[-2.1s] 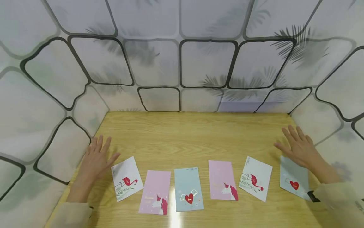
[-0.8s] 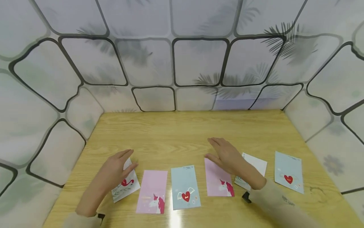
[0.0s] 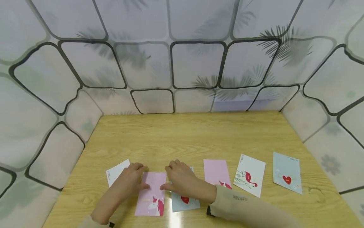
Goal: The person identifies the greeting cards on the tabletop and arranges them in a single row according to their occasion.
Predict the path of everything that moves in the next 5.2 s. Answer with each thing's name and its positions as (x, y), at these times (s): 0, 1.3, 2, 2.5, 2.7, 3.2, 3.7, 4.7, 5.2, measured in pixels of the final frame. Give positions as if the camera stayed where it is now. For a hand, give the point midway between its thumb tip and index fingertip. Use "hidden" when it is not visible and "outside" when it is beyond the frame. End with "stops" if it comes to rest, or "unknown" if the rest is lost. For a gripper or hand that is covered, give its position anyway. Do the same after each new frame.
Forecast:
pink unicorn greeting card: (151, 193) (151, 193) (150, 191) (148, 181) (148, 177) (145, 163) (140, 148) (138, 140) (141, 141)
left hand: (149, 178) (148, 180) (142, 171) (140, 162) (139, 157) (135, 142) (131, 127) (131, 123) (132, 127)
right hand: (164, 179) (161, 183) (158, 174) (158, 166) (158, 161) (156, 146) (152, 133) (147, 127) (149, 129)

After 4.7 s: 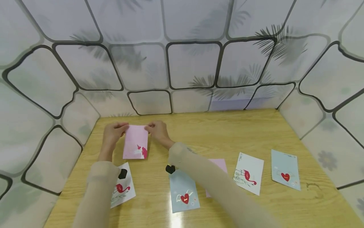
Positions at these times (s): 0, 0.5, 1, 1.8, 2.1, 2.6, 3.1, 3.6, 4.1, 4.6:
left hand: (128, 125) (130, 129) (131, 133) (131, 136) (131, 136) (131, 136) (128, 126) (141, 120) (160, 124) (180, 136)
right hand: (145, 128) (147, 130) (148, 133) (149, 134) (149, 134) (149, 133) (158, 124) (180, 118) (202, 126) (221, 137)

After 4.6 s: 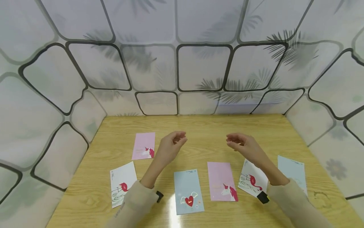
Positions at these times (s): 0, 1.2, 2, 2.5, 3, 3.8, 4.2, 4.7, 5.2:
pink unicorn greeting card: (222, 181) (222, 181) (223, 181) (223, 181) (224, 181) (217, 167) (211, 163) (198, 155) (185, 149)
left hand: (186, 136) (209, 161) (211, 167) (211, 166) (212, 163) (206, 148) (201, 142) (189, 134) (176, 128)
right hand: (226, 140) (224, 165) (224, 170) (224, 170) (227, 165) (228, 149) (222, 144) (209, 138) (195, 132)

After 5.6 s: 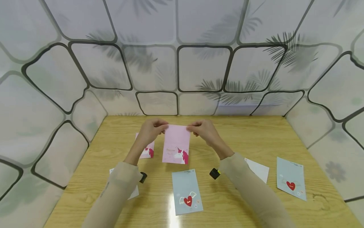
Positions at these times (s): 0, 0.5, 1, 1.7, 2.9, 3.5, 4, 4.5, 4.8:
pink unicorn greeting card: (176, 144) (172, 139) (170, 141) (168, 143) stops
left hand: (168, 125) (164, 122) (162, 125) (160, 129) (160, 132) (159, 133) (158, 129) (156, 125) (158, 126)
right hand: (187, 128) (181, 124) (178, 126) (176, 130) (175, 133) (174, 132) (176, 129) (185, 126) (188, 128)

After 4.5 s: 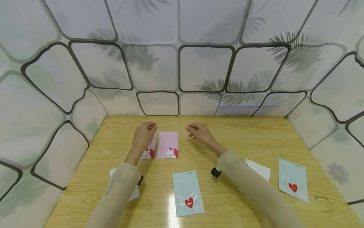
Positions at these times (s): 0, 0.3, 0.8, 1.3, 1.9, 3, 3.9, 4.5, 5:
left hand: (157, 125) (159, 126) (164, 133) (168, 147) (170, 164) (174, 176) stops
right hand: (186, 127) (189, 129) (194, 137) (195, 149) (195, 163) (195, 175) (194, 177) (193, 179) (194, 176)

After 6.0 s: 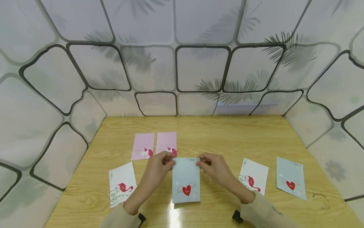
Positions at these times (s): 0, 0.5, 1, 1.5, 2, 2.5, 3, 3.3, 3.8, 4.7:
blue winged-heart greeting card: (186, 180) (189, 168) (190, 155) (192, 145) (193, 139) (193, 137) (192, 137) (192, 138) (191, 142) (191, 144)
left hand: (175, 161) (178, 148) (180, 136) (182, 127) (183, 121) (184, 119) (182, 121) (182, 123) (182, 127) (182, 130)
right hand: (196, 162) (199, 151) (201, 138) (203, 129) (203, 124) (202, 122) (200, 123) (199, 125) (198, 128) (197, 131)

